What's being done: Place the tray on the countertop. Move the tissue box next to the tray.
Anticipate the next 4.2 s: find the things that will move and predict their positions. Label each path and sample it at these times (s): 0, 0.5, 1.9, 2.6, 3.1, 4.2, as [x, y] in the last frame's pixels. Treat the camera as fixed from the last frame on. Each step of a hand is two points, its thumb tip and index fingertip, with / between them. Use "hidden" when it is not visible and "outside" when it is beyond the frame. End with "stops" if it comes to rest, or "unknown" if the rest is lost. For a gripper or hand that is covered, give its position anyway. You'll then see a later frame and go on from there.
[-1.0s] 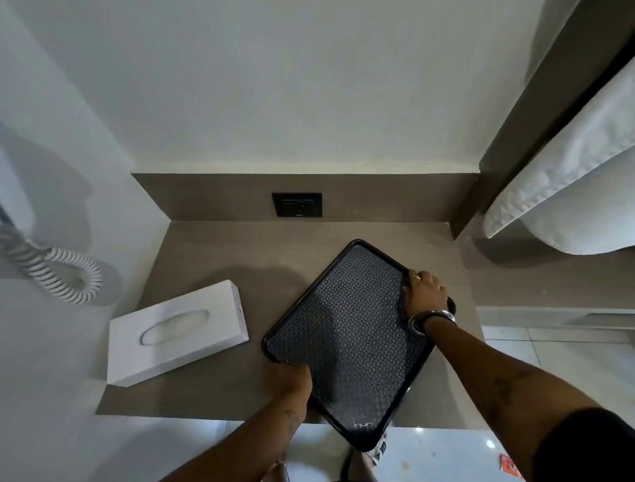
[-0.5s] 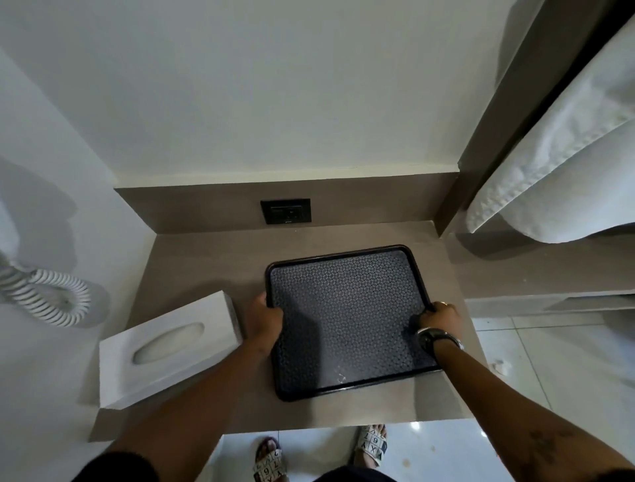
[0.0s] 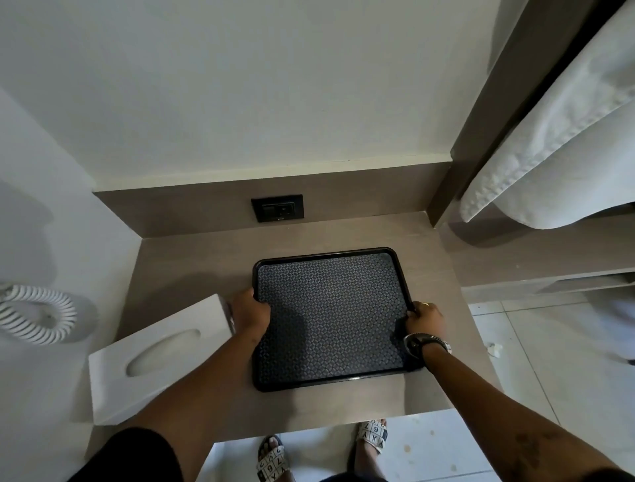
black textured tray: [333, 316] [335, 312] [326, 267] stops
white tissue box: [164, 356] [164, 356] [164, 356] [168, 352] [156, 286] [139, 277]
left hand: [258, 308]/[265, 308] [321, 404]/[301, 363] [313, 342]/[293, 307] [184, 392]/[174, 314] [190, 296]/[137, 260] [196, 299]/[154, 269]
right hand: [413, 315]/[412, 309] [351, 386]/[370, 345] [329, 345]/[340, 307] [275, 402]/[276, 353] [275, 402]/[277, 356] [280, 405]/[277, 358]

